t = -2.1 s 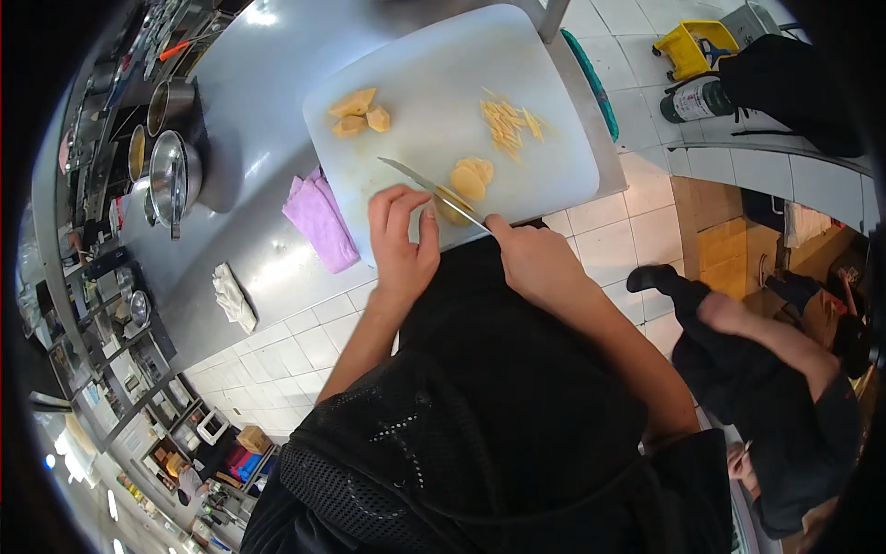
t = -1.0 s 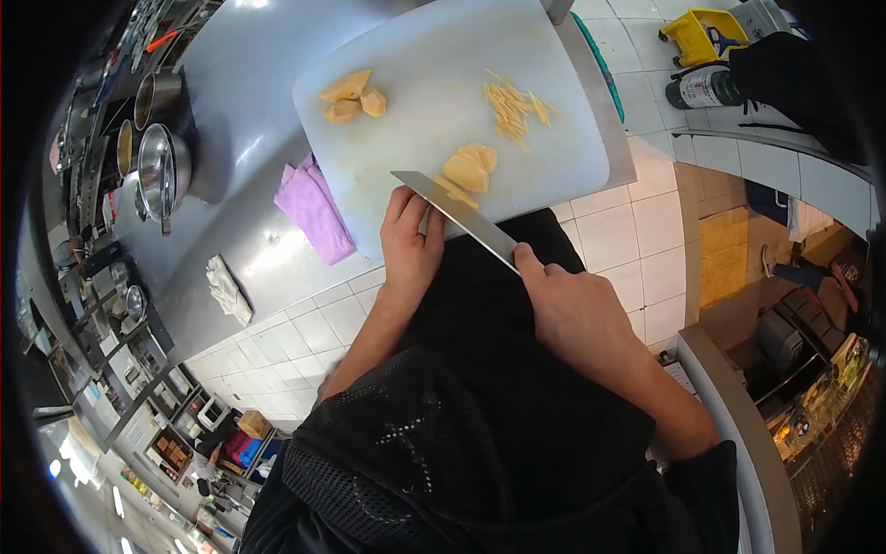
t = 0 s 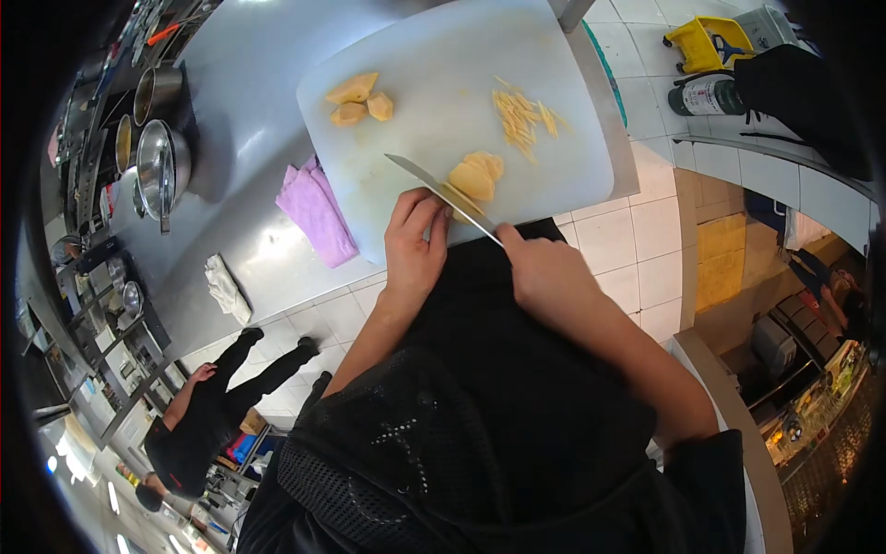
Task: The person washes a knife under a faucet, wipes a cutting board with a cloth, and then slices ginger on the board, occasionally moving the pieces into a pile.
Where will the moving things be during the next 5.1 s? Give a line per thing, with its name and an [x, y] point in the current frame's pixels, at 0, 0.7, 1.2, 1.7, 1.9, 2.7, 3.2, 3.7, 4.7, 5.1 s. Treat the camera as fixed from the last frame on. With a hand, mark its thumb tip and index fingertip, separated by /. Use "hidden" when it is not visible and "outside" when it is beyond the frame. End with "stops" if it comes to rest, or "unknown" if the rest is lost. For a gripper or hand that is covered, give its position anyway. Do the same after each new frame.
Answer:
steel kitchen knife: [451, 198] [446, 192] [472, 227] [450, 195] [453, 208] [452, 216] [444, 200] [446, 194] [452, 220] [448, 189]
right hand: [526, 268]/[516, 245] [521, 253]/[509, 228] [551, 304]/[543, 273] [519, 259]/[513, 238] [531, 279]/[524, 257] [531, 290]/[526, 270] [522, 265]/[515, 246] [515, 249]/[510, 233] [532, 293]/[525, 266] [520, 246]/[512, 228]

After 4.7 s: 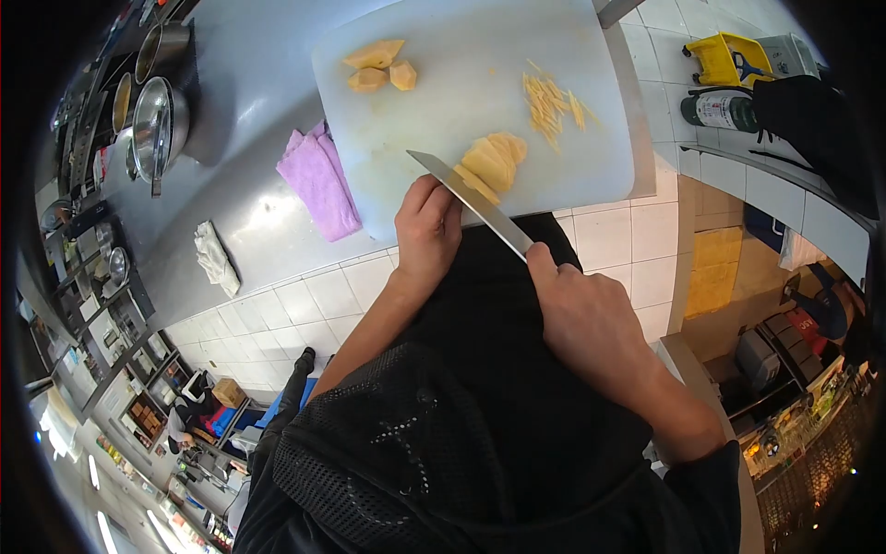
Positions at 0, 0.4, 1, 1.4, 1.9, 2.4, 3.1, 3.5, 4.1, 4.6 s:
steel kitchen knife: [475, 201] [470, 169] [459, 177] [463, 190] [457, 170] [461, 173] [483, 192] [491, 200] [472, 175] [467, 178]
peeled ginger chunk: [473, 193] [473, 192] [468, 195] [470, 195] [472, 195] [453, 191] hidden hidden [447, 197] [458, 207]
left hand: [454, 197]/[458, 185] [460, 194]/[462, 185] [457, 194]/[458, 186] [458, 196]/[459, 187] [457, 194]/[460, 187] [473, 208]/[447, 180] [484, 171]/[476, 167] [483, 176]/[473, 177] [441, 203]/[433, 188] [455, 224]/[463, 207]
right hand: [552, 286]/[547, 257] [539, 236]/[532, 216] [528, 236]/[528, 221] [540, 269]/[537, 245] [526, 234]/[521, 213] [531, 235]/[524, 212] [534, 243]/[524, 219] [534, 243]/[525, 222] [534, 235]/[522, 209] [524, 238]/[520, 217]

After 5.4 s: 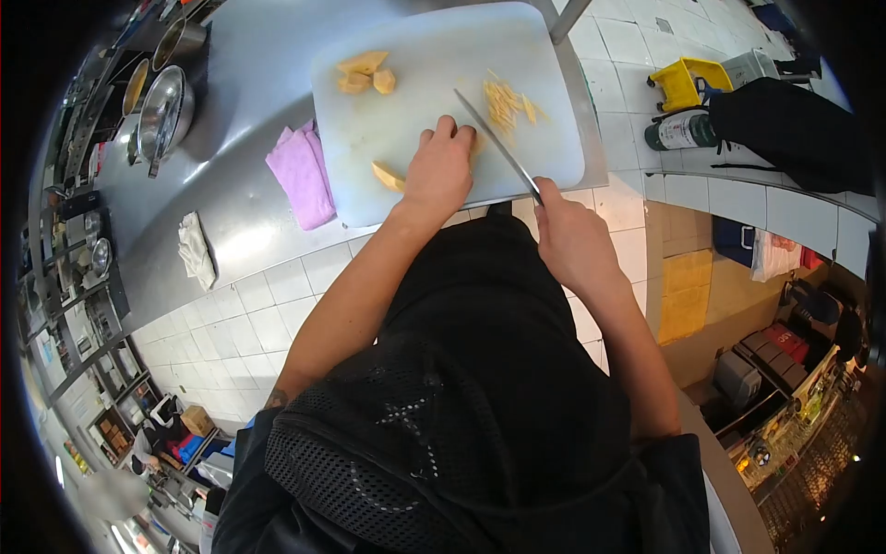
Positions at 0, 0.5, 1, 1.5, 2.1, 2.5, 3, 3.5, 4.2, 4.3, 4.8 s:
steel kitchen knife: [503, 148] [488, 145] [465, 120] [471, 137] [471, 142] [458, 133] [458, 131] [445, 123] [439, 125] [458, 145] [435, 125]
left hand: [460, 157]/[470, 137] [458, 162]/[468, 139] [458, 159]/[464, 137] [462, 156]/[462, 141] [461, 158]/[460, 142] [460, 157]/[455, 140] [454, 156]/[453, 141] [450, 150]/[452, 141] [449, 153]/[449, 145] [448, 154]/[448, 146] [441, 164]/[446, 154]
right hand: [544, 215]/[544, 191] [540, 206]/[537, 189] [521, 181]/[516, 163] [532, 197]/[519, 171] [528, 197]/[519, 176] [519, 192]/[511, 172] [521, 193]/[508, 165] [505, 180]/[498, 160] [500, 188]/[493, 166] [512, 205]/[505, 182] [493, 187]/[486, 166]

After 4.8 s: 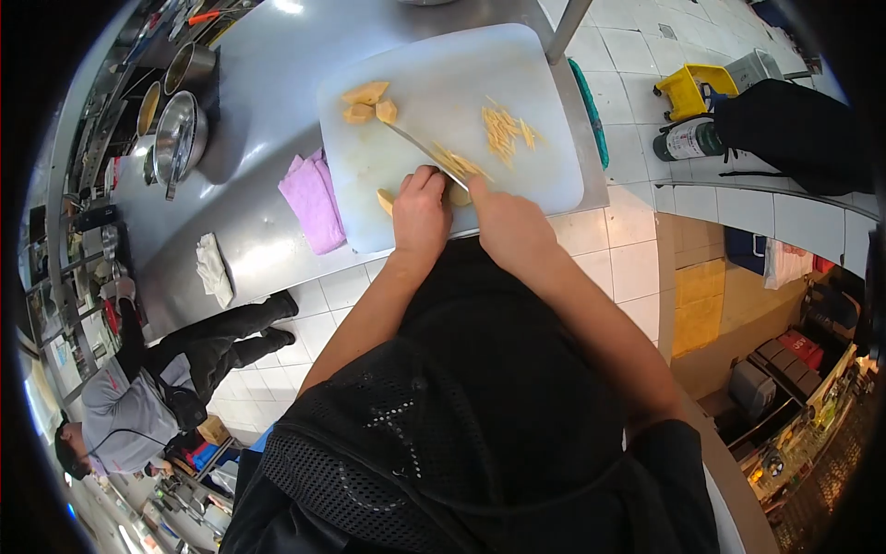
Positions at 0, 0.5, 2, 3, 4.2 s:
steel kitchen knife: [433, 158] [446, 178] [436, 173] [437, 177] [408, 161]
right hand: [491, 216]/[483, 196] [500, 230]/[498, 217] [494, 217]/[491, 206] [500, 223]/[488, 202] [478, 209]/[465, 190]

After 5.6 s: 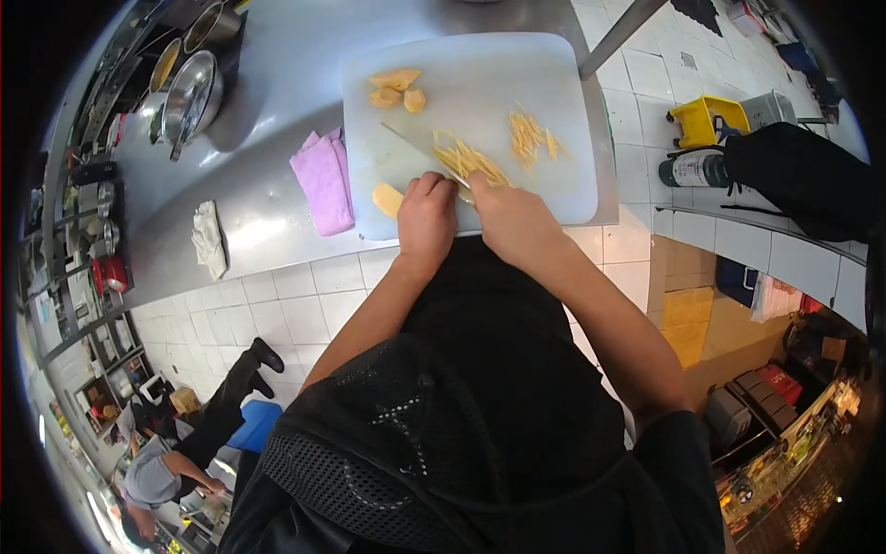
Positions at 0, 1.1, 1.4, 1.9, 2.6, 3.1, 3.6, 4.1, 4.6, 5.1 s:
steel kitchen knife: [433, 161] [435, 164] [424, 158] [447, 177] [448, 178] [442, 162] [508, 141] [552, 170] [564, 156] [555, 169]
bunch of thinly cut ginger: [469, 162] [469, 162] [469, 162] [469, 162] [469, 162] [470, 156] [508, 133] [523, 131] stops
left hand: [451, 194]/[453, 189] [447, 195]/[449, 187] [447, 198]/[449, 190] [445, 195]/[447, 188] [446, 195]/[447, 189] [401, 178]/[406, 165] [408, 173]/[405, 155] [551, 196]/[564, 140] [534, 155]/[545, 106] [572, 192]/[574, 138]
right hand: [495, 212]/[487, 195] [492, 214]/[489, 201] [483, 208]/[480, 196] [491, 221]/[495, 211] [484, 220]/[494, 210] [484, 206]/[489, 189] [550, 184]/[555, 167] [588, 213]/[596, 200] [604, 211]/[614, 203] [593, 207]/[601, 198]

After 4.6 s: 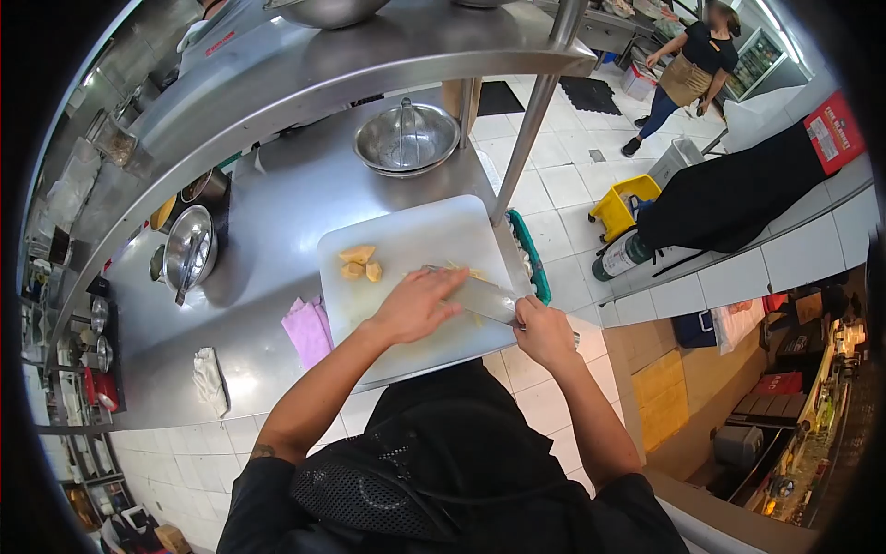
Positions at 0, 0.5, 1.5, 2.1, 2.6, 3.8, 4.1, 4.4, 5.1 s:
steel kitchen knife: [480, 296] [479, 307] [432, 342] [435, 347] [403, 350] [388, 347] [378, 338] [373, 331] [371, 332]
peeled ginger chunk: hidden hidden [359, 341] [392, 352] [394, 355] [386, 354] stops
left hand: [458, 302]/[462, 264] [490, 320]/[488, 280] [366, 357]/[366, 340] [387, 355]/[383, 346] [386, 347]/[387, 345] stops
right hand: [520, 326]/[524, 318] [512, 326]/[515, 317] [451, 376]/[457, 372] [453, 381]/[451, 368] [446, 388]/[441, 373] [433, 386]/[428, 374] [425, 374]/[420, 361] [418, 368]/[413, 355] [417, 366]/[409, 353]

